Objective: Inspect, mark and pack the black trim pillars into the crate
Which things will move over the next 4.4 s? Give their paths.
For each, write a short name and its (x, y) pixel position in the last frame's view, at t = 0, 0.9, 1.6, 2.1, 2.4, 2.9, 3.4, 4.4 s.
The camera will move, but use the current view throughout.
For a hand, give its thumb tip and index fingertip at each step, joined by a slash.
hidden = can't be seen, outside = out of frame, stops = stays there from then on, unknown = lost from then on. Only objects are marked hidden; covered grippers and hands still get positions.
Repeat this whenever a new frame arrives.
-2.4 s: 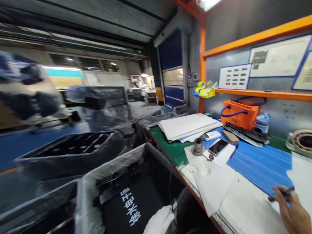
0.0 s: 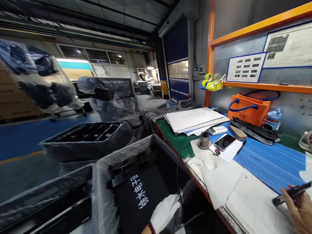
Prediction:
black marker pen: (292, 194) (286, 188) (288, 192) (286, 191) stops
right hand: (281, 190)/(287, 189) (276, 190)/(279, 185) (283, 187)/(285, 185) (281, 187)/(282, 183) stops

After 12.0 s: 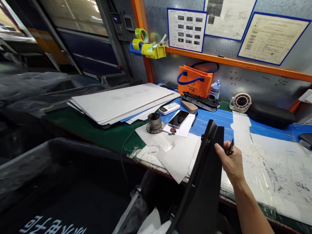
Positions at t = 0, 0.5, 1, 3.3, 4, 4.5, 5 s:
black marker pen: (230, 148) (237, 164) (216, 197) hidden hidden hidden hidden
black trim pillar: (204, 182) (193, 181) (183, 180) hidden (155, 202) (146, 197) (163, 211)
silver trimming knife: hidden hidden hidden hidden hidden (197, 199) (186, 227)
right hand: (216, 144)/(223, 155) (226, 152)/(223, 157) (202, 195)/(195, 192) unknown

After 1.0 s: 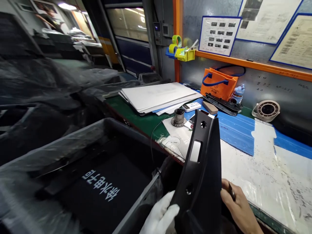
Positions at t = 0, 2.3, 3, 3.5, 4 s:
black trim pillar: (201, 169) hidden (177, 181) (172, 173) (183, 189)
silver trimming knife: hidden hidden hidden (213, 189) (201, 209)

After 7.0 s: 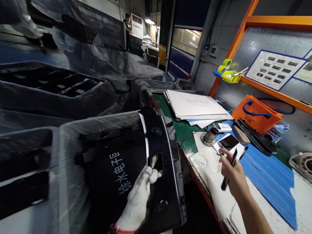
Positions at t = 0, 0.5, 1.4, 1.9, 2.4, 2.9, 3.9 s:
black marker pen: (229, 169) (236, 144) outside outside outside outside outside
black trim pillar: (172, 178) (164, 175) (195, 177) (207, 208) (202, 209) (205, 207) (180, 181)
right hand: (220, 158)/(219, 153) (235, 130)/(237, 135) outside (271, 221)/(263, 215) (279, 222)/(268, 208) outside outside/(236, 233)

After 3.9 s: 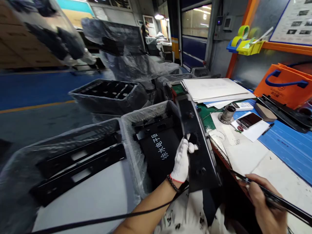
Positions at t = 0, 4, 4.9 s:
black marker pen: (273, 198) hidden outside
black trim pillar: (196, 143) hidden (178, 145)
left hand: (186, 138)/(190, 139) (243, 177)/(241, 173) (246, 197)/(253, 185)

